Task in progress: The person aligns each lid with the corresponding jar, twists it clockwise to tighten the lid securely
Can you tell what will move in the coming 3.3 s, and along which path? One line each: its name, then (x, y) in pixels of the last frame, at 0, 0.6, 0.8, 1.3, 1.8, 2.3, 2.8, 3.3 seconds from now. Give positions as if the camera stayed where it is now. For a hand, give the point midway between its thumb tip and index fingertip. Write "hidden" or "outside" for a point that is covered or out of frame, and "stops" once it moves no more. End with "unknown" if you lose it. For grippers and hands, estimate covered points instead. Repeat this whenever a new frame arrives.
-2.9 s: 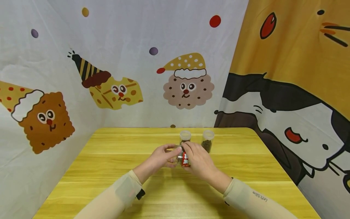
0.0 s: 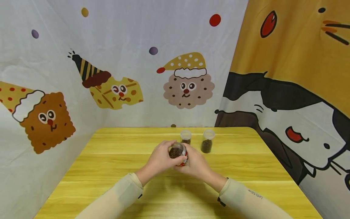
clear jar with red label: (180, 157) (179, 156) (176, 156) (166, 145) (158, 142) stops
clear plastic jar lid: (177, 153) (176, 152) (175, 151) (165, 141) (158, 138) stops
left hand: (182, 149) (169, 146) (162, 147) (152, 150) (147, 150) (145, 151) stops
right hand: (177, 155) (176, 156) (175, 155) (165, 144) (159, 142) (156, 140) (158, 141) (158, 143)

